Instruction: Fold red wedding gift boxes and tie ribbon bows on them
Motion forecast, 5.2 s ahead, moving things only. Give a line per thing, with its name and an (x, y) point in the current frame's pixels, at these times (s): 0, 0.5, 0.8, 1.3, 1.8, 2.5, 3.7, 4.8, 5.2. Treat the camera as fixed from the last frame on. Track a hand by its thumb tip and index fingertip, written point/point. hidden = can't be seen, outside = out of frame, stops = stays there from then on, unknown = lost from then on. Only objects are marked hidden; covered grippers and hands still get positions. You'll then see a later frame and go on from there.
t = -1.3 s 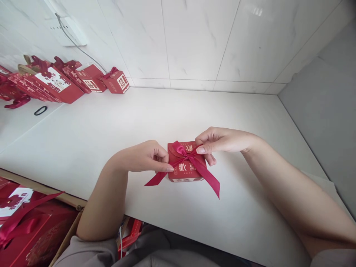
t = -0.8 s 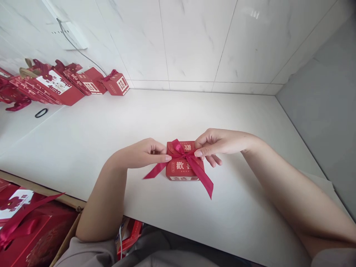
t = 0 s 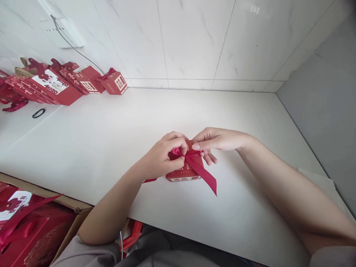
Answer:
small red gift box with ribbon bow: (184, 162) (185, 163) (185, 161) (183, 161) (183, 161) (184, 160) (185, 160) (177, 152) (178, 153)
left hand: (180, 159)/(185, 159) (183, 158)/(182, 159) (180, 148)/(180, 147) (178, 151)/(174, 151) (179, 159)/(177, 159) (178, 161)/(177, 159) (188, 157)/(176, 156) (179, 145)/(170, 149) (173, 135)/(178, 143)
right hand: (193, 150)/(198, 159) (186, 149)/(201, 156) (195, 139)/(209, 150) (196, 149)/(204, 155) (196, 155)/(203, 159) (195, 154)/(205, 158) (193, 169)/(200, 164) (198, 168)/(210, 171) (202, 171)/(213, 173)

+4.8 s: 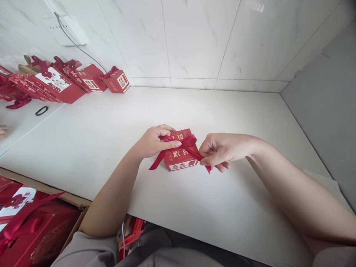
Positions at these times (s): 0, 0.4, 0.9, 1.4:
left hand: (182, 144)/(173, 147) (177, 134)/(182, 142) (180, 144)/(178, 150) (181, 150)/(182, 151)
right hand: (202, 167)/(214, 170) (206, 170)/(217, 173) (209, 172)/(218, 174) (197, 139)/(194, 143)

